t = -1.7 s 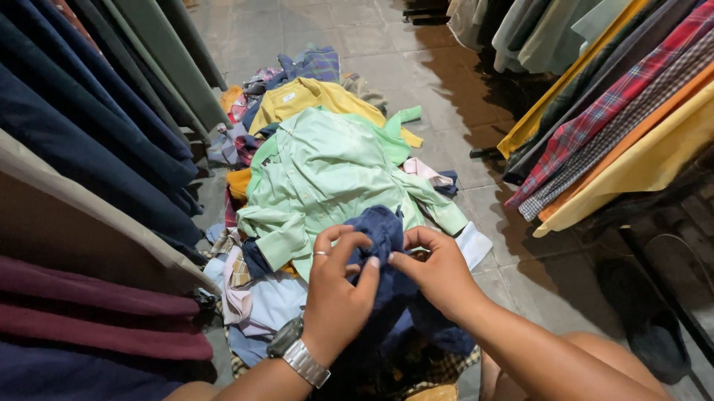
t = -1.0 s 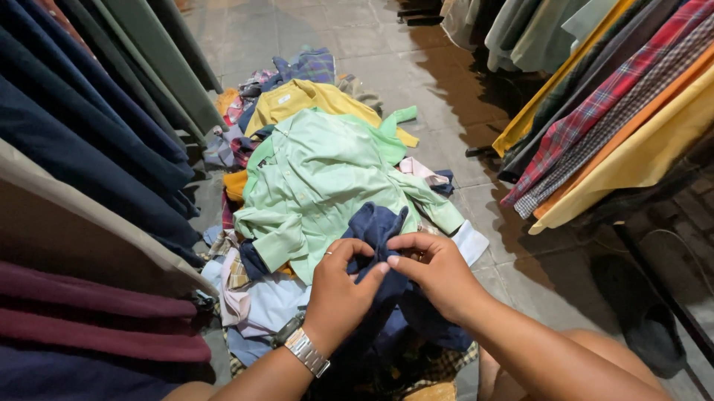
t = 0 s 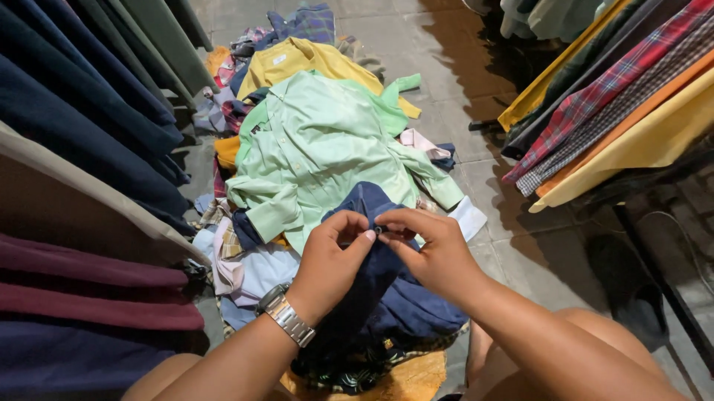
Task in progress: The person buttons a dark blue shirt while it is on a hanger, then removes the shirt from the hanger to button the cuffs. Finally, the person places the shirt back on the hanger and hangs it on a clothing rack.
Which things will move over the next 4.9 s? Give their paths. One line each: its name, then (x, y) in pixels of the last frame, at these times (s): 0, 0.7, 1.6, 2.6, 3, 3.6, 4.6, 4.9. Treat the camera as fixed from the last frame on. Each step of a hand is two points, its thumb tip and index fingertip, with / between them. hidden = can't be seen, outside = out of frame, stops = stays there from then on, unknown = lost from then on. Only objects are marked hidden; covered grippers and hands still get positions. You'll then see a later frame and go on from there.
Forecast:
left hand: (370, 232)/(372, 228) (370, 235)/(373, 232) (378, 243)/(377, 234) (378, 244)/(376, 228) (377, 248)/(379, 238) (375, 242)/(380, 240) (375, 238)/(391, 246) (372, 241)/(376, 207)
right hand: (381, 236)/(377, 222) (384, 236)/(374, 229) (385, 243)/(382, 230) (390, 234)/(388, 229) (393, 237)/(379, 231) (395, 242)/(384, 234) (399, 236)/(390, 228) (393, 244)/(386, 249)

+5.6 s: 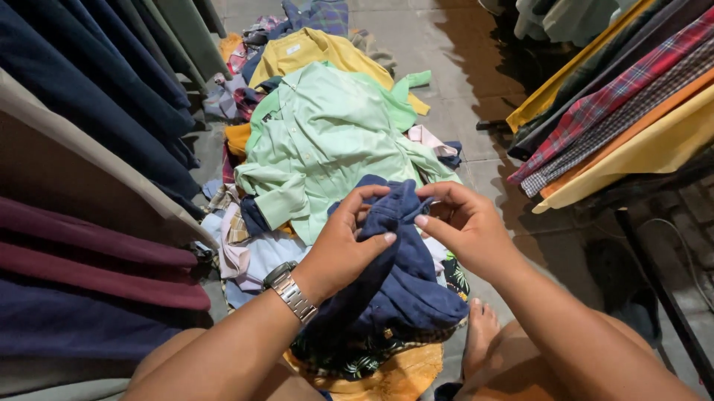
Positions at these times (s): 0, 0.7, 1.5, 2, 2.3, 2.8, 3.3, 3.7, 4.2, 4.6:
left hand: (390, 237)/(385, 190) (382, 220)/(383, 219) (383, 219)/(382, 215) (387, 226)/(391, 222) (388, 227)/(394, 223) (393, 224)/(397, 214) (393, 234)/(404, 222) (394, 237)/(404, 228) (400, 241)/(401, 234) (399, 237)/(403, 226)
right hand: (421, 222)/(421, 194) (415, 225)/(408, 211) (435, 236)/(403, 221) (422, 243)/(400, 237) (424, 231)/(405, 229) (407, 229)/(408, 227) (403, 238)/(406, 208) (418, 230)/(411, 225) (429, 227)/(411, 232) (434, 227)/(410, 231)

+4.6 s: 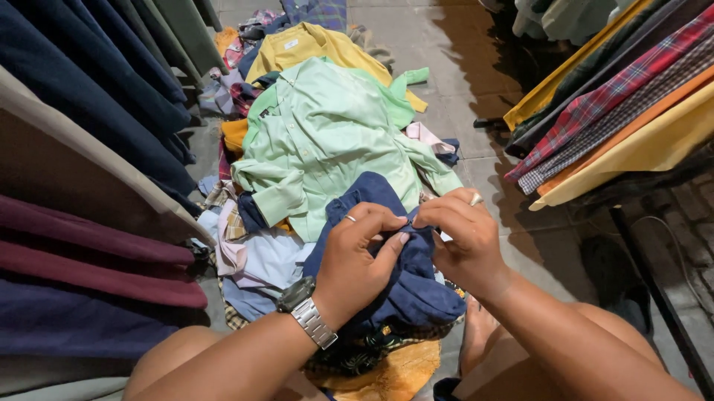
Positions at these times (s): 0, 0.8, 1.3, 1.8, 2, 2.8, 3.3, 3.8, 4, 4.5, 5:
dark blue shirt: (397, 271) (371, 275) (360, 257) (355, 252) (357, 259) (389, 264) (400, 259) (397, 261) (393, 261) stops
left hand: (402, 233)/(406, 221) (360, 252)/(368, 240) (338, 274)/(331, 263) (341, 263)/(319, 263) (348, 219)/(323, 247) (383, 234)/(357, 173) (370, 216)/(362, 198) (387, 220)/(386, 208) (384, 227)/(384, 216) stops
right hand: (437, 222)/(413, 226) (400, 237)/(380, 225) (364, 272)/(367, 263) (368, 257)/(369, 255) (372, 212)/(369, 219) (404, 224)/(421, 207) (415, 205)/(412, 181) (413, 212)/(404, 204) (411, 215)/(399, 206) (398, 226)/(397, 200) (409, 218)/(406, 210)

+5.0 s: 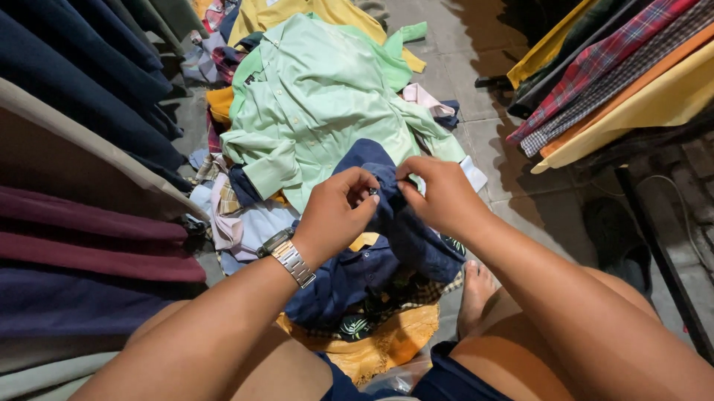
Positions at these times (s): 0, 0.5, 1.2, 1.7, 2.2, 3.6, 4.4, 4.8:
left hand: (373, 197)/(378, 188) (381, 201)/(386, 199) (376, 199)/(382, 194) (382, 204)/(386, 192) (383, 204)/(382, 194) (386, 204)/(386, 192) (382, 191)/(385, 185) (390, 193)/(386, 167)
right hand: (402, 186)/(398, 178) (403, 182)/(411, 176) (416, 182)/(404, 178) (393, 200)/(391, 195) (393, 198)/(389, 195) (391, 200)/(389, 190) (404, 175)/(397, 177) (408, 174)/(395, 183)

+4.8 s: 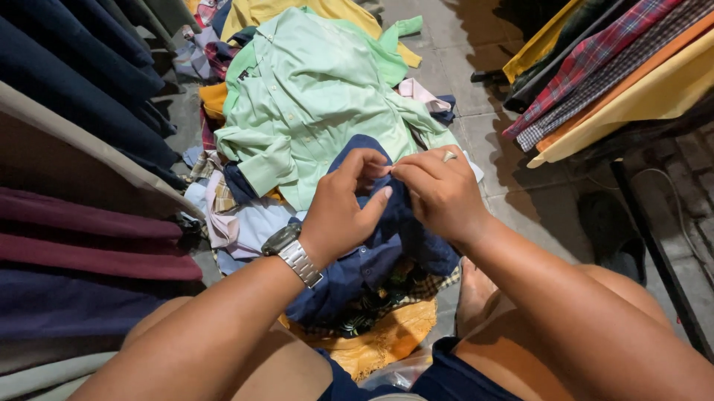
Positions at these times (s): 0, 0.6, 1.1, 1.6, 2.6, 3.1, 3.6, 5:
left hand: (388, 188)/(383, 162) (360, 172)/(354, 155) (376, 187)/(362, 165) (373, 181)/(364, 173) (380, 188)/(375, 185) (370, 193)/(367, 187) (364, 198)/(369, 191) (371, 187)/(374, 188)
right hand: (405, 169)/(392, 178) (405, 192)/(395, 183) (396, 180)/(390, 168) (395, 178)/(397, 167) (395, 177)/(396, 172) (394, 191)/(394, 194) (382, 199)/(382, 200) (381, 202)/(378, 195)

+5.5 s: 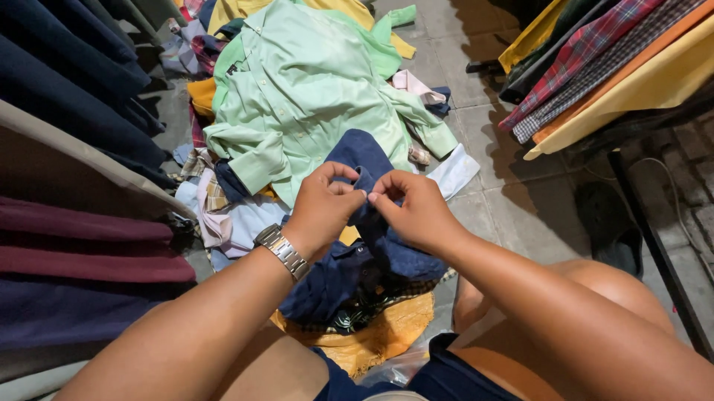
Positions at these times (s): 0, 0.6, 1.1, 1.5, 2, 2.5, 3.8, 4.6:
dark blue shirt: (370, 232) (372, 232) (365, 236) (354, 231) (358, 218) (358, 215) (381, 211) (391, 182)
wooden hanger: (349, 235) (349, 235) (349, 235) (357, 230) (363, 227) (346, 226) (371, 147) (451, 92)
left hand: (361, 197)/(356, 182) (367, 189)/(360, 174) (358, 180)/(352, 156) (352, 244)/(356, 236) (348, 245)/(344, 241) (330, 236)/(325, 224) (336, 218)/(237, 144) (310, 170)/(267, 133)
right hand: (374, 195)/(374, 196) (383, 188)/(382, 185) (379, 209)/(372, 197) (391, 226)/(376, 232) (365, 231)/(366, 229) (360, 238)/(363, 227) (395, 160)/(391, 128) (453, 121)/(462, 91)

